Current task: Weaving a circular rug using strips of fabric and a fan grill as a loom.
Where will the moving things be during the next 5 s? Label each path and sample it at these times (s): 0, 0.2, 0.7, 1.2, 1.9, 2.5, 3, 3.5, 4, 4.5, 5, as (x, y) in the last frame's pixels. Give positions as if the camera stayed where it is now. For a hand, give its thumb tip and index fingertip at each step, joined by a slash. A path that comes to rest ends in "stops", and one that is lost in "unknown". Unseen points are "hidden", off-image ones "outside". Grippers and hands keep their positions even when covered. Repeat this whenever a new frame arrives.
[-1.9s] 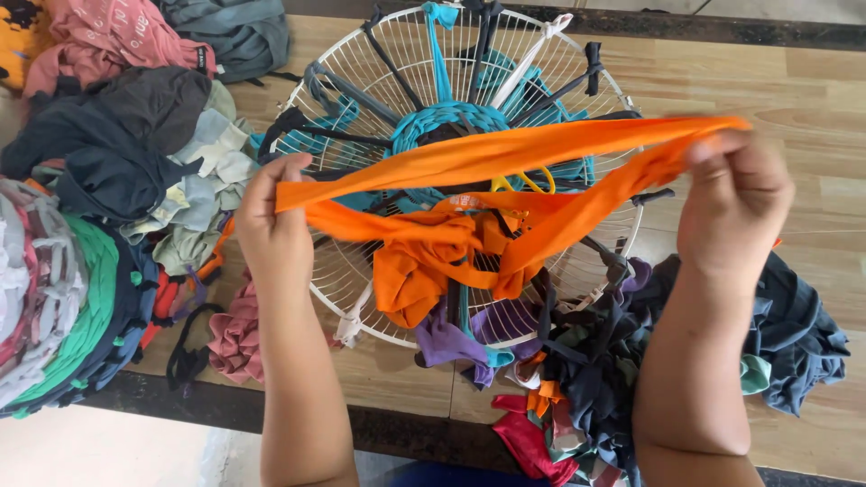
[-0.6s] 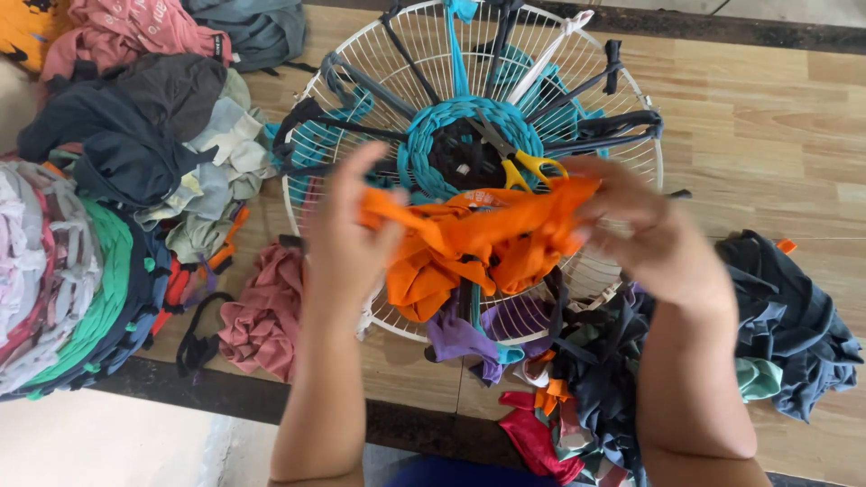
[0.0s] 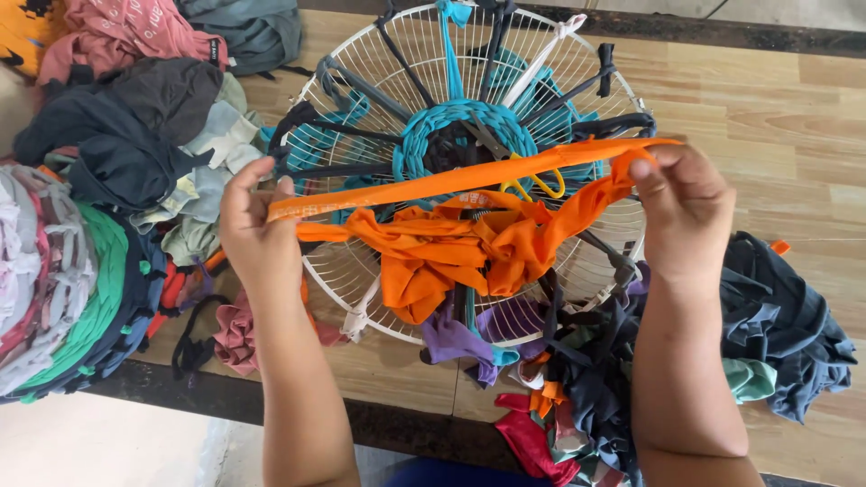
orange fabric strip: (467, 237) (464, 247) (468, 236) (487, 247) (488, 261) (488, 256) (480, 271) (479, 248) (490, 250) (494, 244) (504, 251)
left hand: (299, 184)/(278, 162) (403, 225)/(391, 161) (339, 178)/(324, 146) (461, 234)/(475, 159) (452, 222)/(463, 168) (469, 227)/(474, 178) (456, 235)/(478, 173) (347, 225)/(356, 192) (397, 221)/(410, 189) (495, 255)/(511, 226) (524, 262)/(495, 205)
right hand: (640, 164)/(639, 160) (539, 257)/(533, 251) (665, 160)/(662, 161) (525, 272)/(514, 265) (532, 266)/(525, 253) (514, 299)/(503, 291) (505, 307)/(498, 298) (588, 204)/(587, 193) (589, 216)/(582, 203) (508, 292)/(493, 275) (544, 270)/(528, 248)

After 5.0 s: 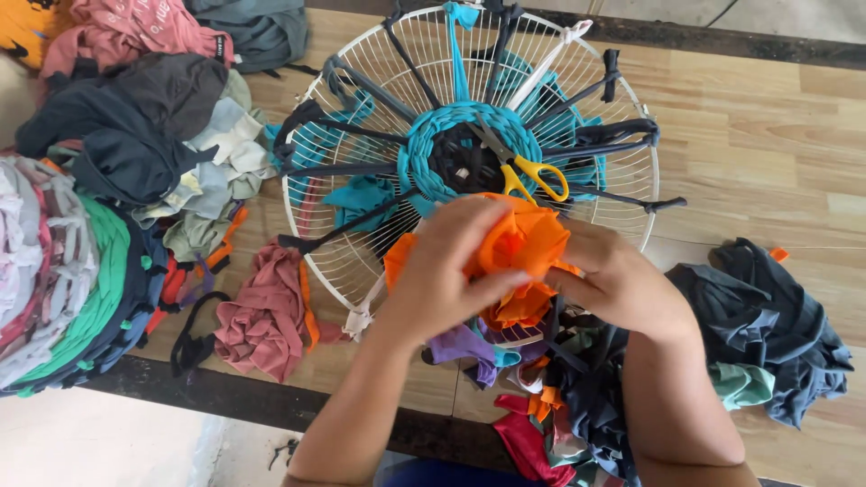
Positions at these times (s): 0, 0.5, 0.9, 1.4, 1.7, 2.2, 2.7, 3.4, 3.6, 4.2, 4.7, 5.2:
orange fabric strip: (511, 250) (506, 256) (478, 258) (535, 270) (543, 269) (460, 251) (459, 253) (461, 252) (462, 252) (463, 249) (483, 257) (518, 258)
left hand: (532, 261)/(507, 204) (435, 242)/(446, 237) (273, 198)/(275, 190) (565, 197)/(570, 183) (569, 231)/(569, 212) (590, 222)/(593, 203) (602, 230)/(603, 211) (598, 232)/(583, 212) (592, 233)/(577, 222) (572, 228)/(567, 214) (580, 242)/(576, 231) (469, 228)/(471, 220)
right hand: (549, 270)/(534, 249) (667, 189)/(665, 200) (587, 248)/(584, 239) (637, 197)/(628, 189) (628, 213)/(620, 205) (616, 223)/(610, 205) (619, 222)/(614, 204) (616, 228)/(614, 210) (611, 232)/(612, 213) (584, 251)/(593, 236) (609, 241)/(603, 237) (833, 161)/(814, 167)

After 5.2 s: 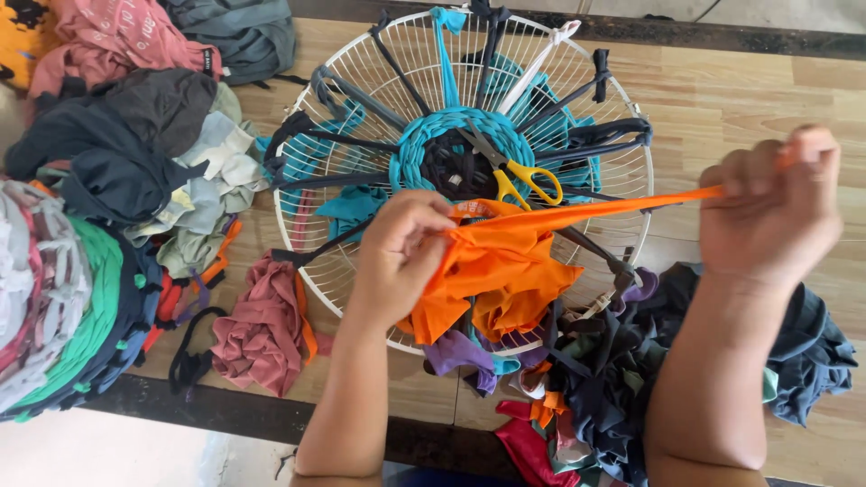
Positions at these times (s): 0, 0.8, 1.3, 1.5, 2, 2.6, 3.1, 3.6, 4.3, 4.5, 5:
orange fabric strip: (494, 264) (494, 269) (488, 265) (496, 267) (475, 262) (511, 268) (497, 260) (510, 264) (494, 257) (494, 254) (520, 264)
left hand: (444, 237)/(444, 229) (439, 242)/(436, 233) (510, 261)/(508, 247) (498, 252)/(508, 246) (336, 216)/(349, 222) (425, 236)/(433, 251) (479, 248)/(485, 267) (443, 239)/(446, 258) (499, 264)/(489, 275) (514, 282)/(495, 276) (463, 273)/(457, 284)
right hand: (798, 151)/(780, 159) (776, 185)/(755, 222) (518, 264)/(526, 236) (528, 267)/(526, 244) (849, 160)/(817, 173) (686, 171)/(663, 180) (504, 280)/(504, 251) (566, 248)/(562, 198) (513, 275)/(517, 261) (529, 271)/(524, 261) (684, 184)/(675, 211)

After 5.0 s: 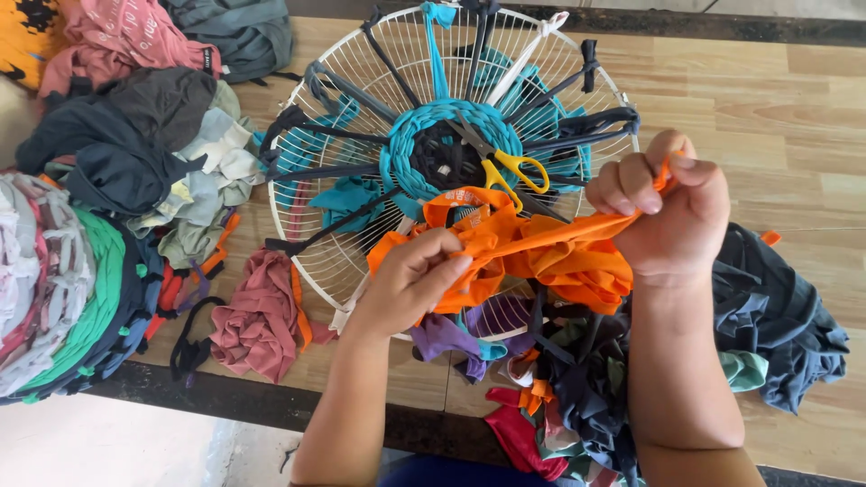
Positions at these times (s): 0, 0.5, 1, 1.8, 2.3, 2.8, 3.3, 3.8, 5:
orange fabric strip: (514, 252) (483, 244) (495, 248) (501, 251) (510, 251) (533, 248) (499, 252) (503, 246) (517, 252)
left hand: (458, 262)/(453, 273) (478, 257)/(465, 268) (438, 221)/(440, 241) (468, 235)/(468, 253) (429, 224)/(432, 239) (425, 230)/(428, 253) (449, 239)/(451, 262) (462, 227)/(464, 247) (514, 217)/(498, 223)
right hand: (680, 166)/(671, 194) (490, 268)/(496, 251) (579, 255)/(582, 254) (535, 255)/(528, 239) (564, 216)/(573, 181) (737, 150)/(719, 177) (531, 253)/(518, 229) (516, 267)/(519, 206) (589, 209)/(563, 217)

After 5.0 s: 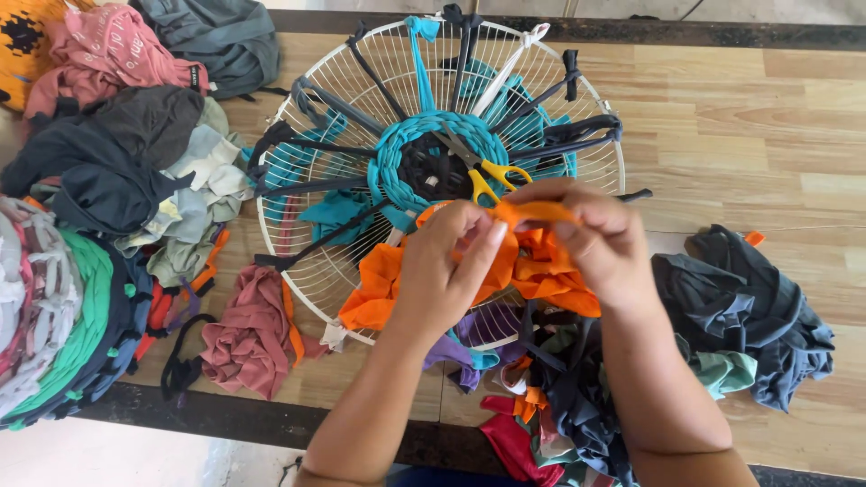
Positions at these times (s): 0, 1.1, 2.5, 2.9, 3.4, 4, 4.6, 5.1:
orange fabric strip: (503, 261) (503, 259) (521, 254) (488, 244) (503, 259) (501, 261) (533, 260) (544, 259)
left hand: (500, 227)/(484, 234) (480, 251)/(476, 271) (400, 228)/(399, 248) (468, 245)/(460, 259) (457, 238)/(458, 251) (476, 246)/(474, 262) (457, 271)/(456, 256) (431, 266)/(429, 262)
right hand: (571, 219)/(547, 227) (572, 244)/(574, 251) (805, 158)/(776, 195) (493, 274)/(506, 257) (536, 233)/(535, 200) (528, 233)/(521, 218) (606, 198)/(578, 199) (693, 159)/(675, 180)

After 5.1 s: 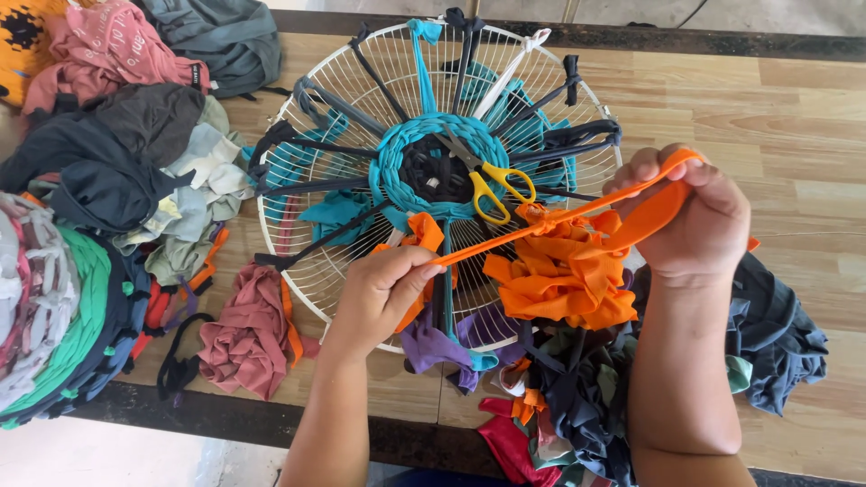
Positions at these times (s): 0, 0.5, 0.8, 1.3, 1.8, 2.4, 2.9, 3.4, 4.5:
orange fabric strip: (548, 264) (522, 277) (532, 272) (558, 230) (545, 237) (558, 226) (560, 226) (533, 229) (494, 292)
purple fabric strip: (436, 348) (436, 348) (436, 348) (454, 322) (488, 334) (394, 266) (457, 288) (467, 242) (481, 305)
left hand: (435, 270)/(433, 266) (403, 312)/(418, 271) (393, 296)/(396, 269) (558, 263)/(563, 236) (493, 312)/(501, 253) (364, 255)/(368, 248) (438, 310)/(442, 287) (513, 328)/(473, 221) (479, 297)/(467, 261)
right hand: (698, 166)/(680, 187) (544, 285)/(520, 231) (577, 256)/(550, 234) (542, 245)/(523, 205) (555, 205)/(552, 189) (607, 179)/(577, 169) (597, 184)/(587, 176) (582, 172)/(523, 160) (481, 261)/(470, 259)

